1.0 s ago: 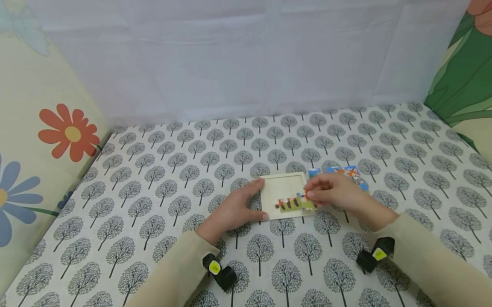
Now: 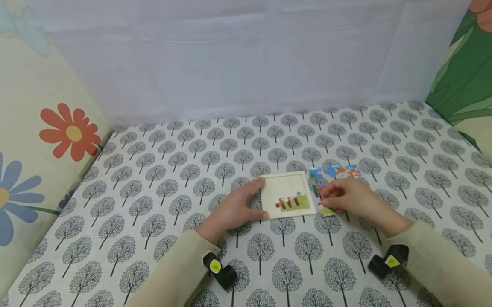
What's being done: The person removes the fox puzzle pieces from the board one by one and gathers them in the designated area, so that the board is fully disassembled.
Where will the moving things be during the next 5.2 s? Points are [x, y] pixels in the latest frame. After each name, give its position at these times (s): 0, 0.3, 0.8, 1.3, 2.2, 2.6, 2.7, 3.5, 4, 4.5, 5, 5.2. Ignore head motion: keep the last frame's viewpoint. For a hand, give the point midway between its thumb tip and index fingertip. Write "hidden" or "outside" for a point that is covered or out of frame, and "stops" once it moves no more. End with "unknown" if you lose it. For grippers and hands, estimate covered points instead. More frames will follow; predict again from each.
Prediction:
right hand: [304, 198] [303, 198] [303, 199] [298, 196] [276, 195] [267, 199] [266, 199] [266, 207] stops

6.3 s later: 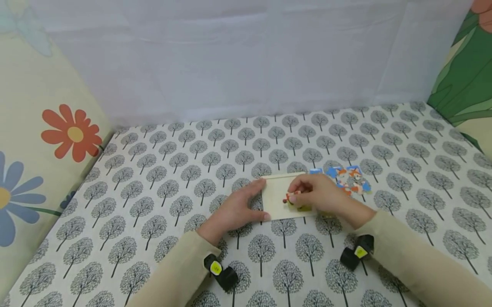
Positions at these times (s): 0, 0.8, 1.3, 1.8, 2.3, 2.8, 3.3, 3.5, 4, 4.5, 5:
puzzle piece with fox legs: [293, 200] [318, 201] [331, 203] [347, 205] [351, 208] stops
right hand: [273, 197] [297, 194] [308, 195] [324, 197] [326, 202] [328, 200] [326, 200] [326, 200] [327, 198] [327, 189] [317, 185]

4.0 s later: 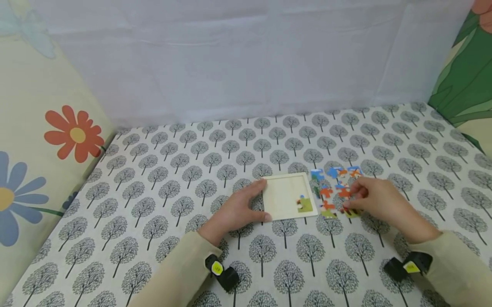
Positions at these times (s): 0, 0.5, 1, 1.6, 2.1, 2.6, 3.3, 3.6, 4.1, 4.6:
right hand: [328, 198] [328, 189] [318, 186] [302, 191] [293, 192] [286, 200] [285, 208] stops

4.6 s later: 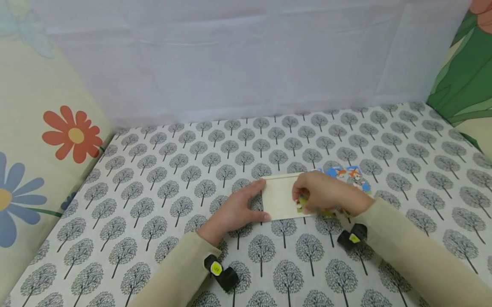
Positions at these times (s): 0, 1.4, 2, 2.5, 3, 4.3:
green grass corner puzzle piece: [303, 205] [313, 199] [340, 195] [365, 201] [373, 206] [373, 206]
right hand: [285, 207] [293, 189] [317, 184] [338, 189] [345, 193] [347, 197]

